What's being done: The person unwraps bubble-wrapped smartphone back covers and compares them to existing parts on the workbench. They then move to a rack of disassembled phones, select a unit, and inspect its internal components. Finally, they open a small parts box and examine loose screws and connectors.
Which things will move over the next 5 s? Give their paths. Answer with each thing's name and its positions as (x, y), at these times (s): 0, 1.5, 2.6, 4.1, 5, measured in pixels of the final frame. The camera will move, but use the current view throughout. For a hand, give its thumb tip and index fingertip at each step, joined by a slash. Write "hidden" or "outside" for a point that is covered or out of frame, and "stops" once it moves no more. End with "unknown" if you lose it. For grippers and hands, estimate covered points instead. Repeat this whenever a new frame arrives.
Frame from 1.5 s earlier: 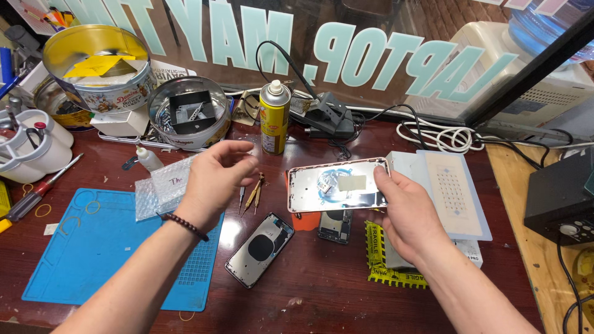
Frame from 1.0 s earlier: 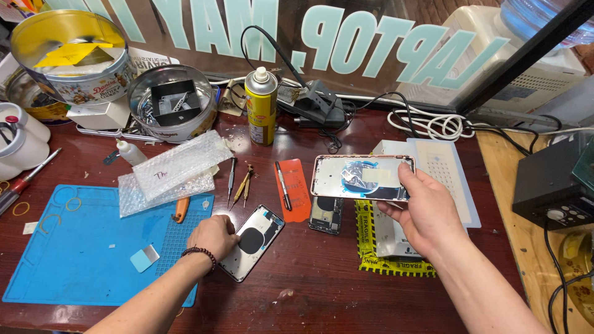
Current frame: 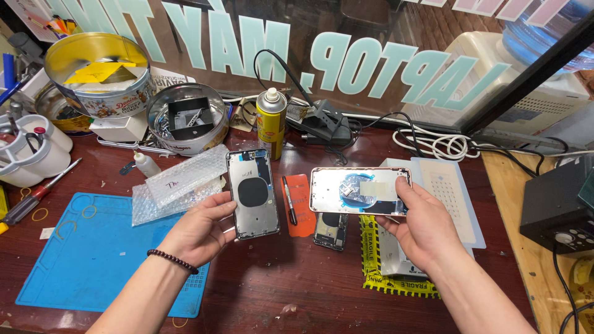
rose gold iPhone back housing: (360, 191) (361, 184) (361, 185) (382, 184) (409, 179)
black iPhone back housing: (252, 193) (268, 171) (271, 164) (238, 191) (264, 200)
left hand: (233, 203)/(239, 195) (245, 182)/(255, 172) (247, 177)/(257, 163) (210, 162)/(263, 189) (266, 190)/(275, 197)
right hand: (402, 180)/(386, 181) (405, 174)/(388, 175) (407, 175)/(389, 176) (429, 182)/(414, 181) (454, 179)/(439, 175)

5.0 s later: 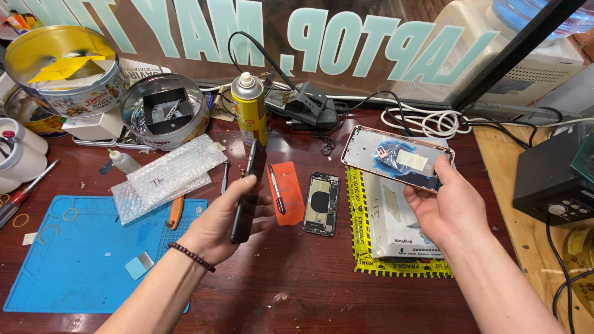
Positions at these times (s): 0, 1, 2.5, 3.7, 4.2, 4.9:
rose gold iPhone back housing: (397, 160) (365, 179) (314, 167) (319, 179) (324, 178) (349, 160)
black iPhone back housing: (249, 191) (247, 220) (241, 215) stops
left hand: (249, 180)/(262, 187) (261, 239)/(228, 215) (296, 172)/(302, 153) (310, 179)/(307, 171) (306, 178)/(309, 168) (313, 166)/(296, 142)
right hand: (443, 156)/(427, 154) (409, 167)/(394, 167) (333, 163)/(336, 152) (342, 160)/(345, 153) (355, 156)/(351, 155) (377, 150)/(365, 141)

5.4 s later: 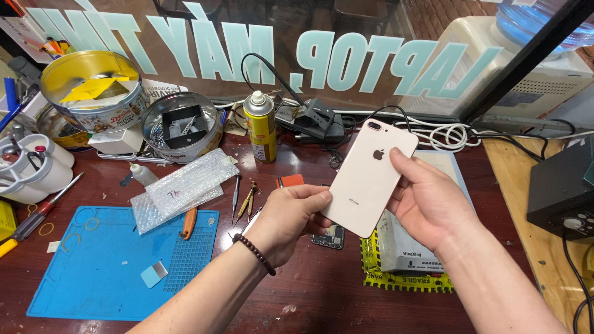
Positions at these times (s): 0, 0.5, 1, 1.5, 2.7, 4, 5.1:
rose gold iPhone back housing: (369, 177) (369, 174) (366, 182) (365, 183) (365, 212) (124, 247) (92, 233)
bubble wrap pouches: (183, 190) (183, 190) (183, 190) (183, 190) (183, 190) (183, 190) (207, 150)
left hand: (329, 196)/(335, 199) (328, 202)/(336, 203) (326, 210)/(339, 209) (326, 213)/(344, 206) (340, 171)/(381, 184) (179, 240)/(151, 200) (174, 161)/(196, 158)
right hand: (398, 153)/(384, 154) (407, 153)/(387, 148) (403, 158)/(381, 155) (399, 161)/(381, 156) (381, 190)/(364, 184) (286, 190)/(282, 189) (252, 173)/(251, 172)

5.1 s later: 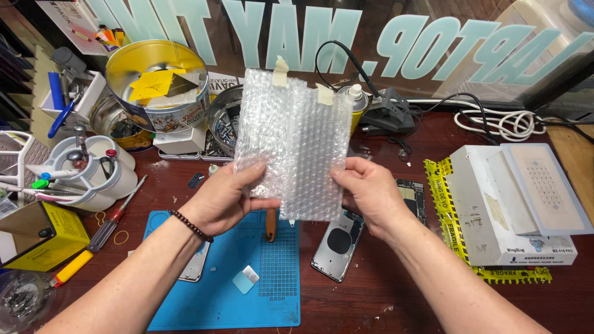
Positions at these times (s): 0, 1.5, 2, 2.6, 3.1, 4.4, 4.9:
opened gray phone chassis with internal components: (411, 201) (411, 201) (411, 201) (418, 204) (430, 199) (410, 204) (398, 205)
bubble wrap pouches: (292, 148) (279, 182) (260, 182) stops
left hand: (261, 162)/(276, 157) (265, 199)/(253, 173) (302, 240)/(302, 236) (334, 229)/(334, 228) (402, 172)/(397, 139) (375, 173)/(380, 135) (379, 154)/(370, 140)
right hand: (335, 171)/(329, 169) (346, 251)/(355, 256) (353, 245)/(360, 251) (394, 218)/(424, 192) (408, 227)/(411, 186) (397, 224)/(400, 184) (388, 226)/(390, 182)

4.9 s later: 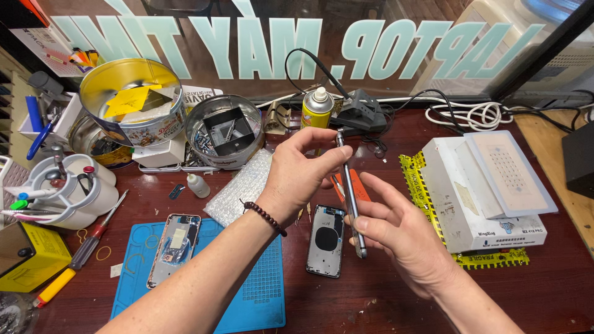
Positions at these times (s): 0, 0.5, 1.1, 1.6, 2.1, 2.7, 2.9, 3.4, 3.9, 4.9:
opened gray phone chassis with internal components: (351, 193) (344, 199) (333, 190) (324, 183) (334, 191) (349, 191) (355, 192) (360, 193) (360, 195) (353, 195)
left hand: (346, 151)/(340, 139) (332, 149)/(333, 145) (307, 158)/(318, 146) (315, 163)/(326, 155) (315, 165)/(328, 156) (329, 157)/(338, 140) (348, 161)/(344, 139) (355, 162)/(349, 134) (347, 149)/(348, 135) (337, 145)/(340, 133)
right hand: (360, 219)/(363, 178) (354, 217)/(355, 185) (342, 202)/(353, 170) (316, 205)/(326, 170) (338, 197)/(341, 155) (370, 190)/(363, 167) (374, 179)/(349, 168) (349, 195)/(346, 166) (347, 198)/(349, 173) (340, 200)/(340, 174)

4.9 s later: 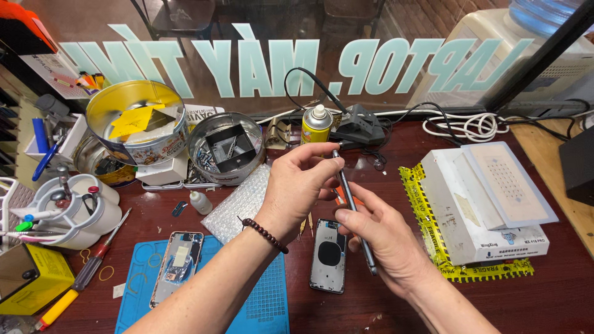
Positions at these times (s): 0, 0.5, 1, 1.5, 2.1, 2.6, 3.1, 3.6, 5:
black iPhone back housing: (329, 256) (329, 256) (329, 256) (326, 256) (372, 216) (412, 202) (412, 217) (406, 219) (404, 216)
opened gray phone chassis with internal components: (355, 211) (361, 219) (372, 203) (405, 235) (397, 213) (418, 203) (418, 220) (413, 222) (409, 218)
left hand: (338, 161)/(340, 149) (331, 169)/(342, 158) (319, 166)/(323, 154) (314, 256)/(301, 250) (358, 220)/(350, 212) (402, 203)/(398, 190) (404, 154)/(401, 157) (394, 156)/(389, 161) (392, 155)/(388, 159)
right hand: (342, 215)/(341, 188) (351, 215)/(338, 203) (362, 205)/(358, 186) (394, 232)/(404, 221) (387, 216)/(374, 206) (419, 207)/(389, 192) (417, 223)/(390, 201) (410, 222)/(383, 205) (408, 216)/(383, 205)

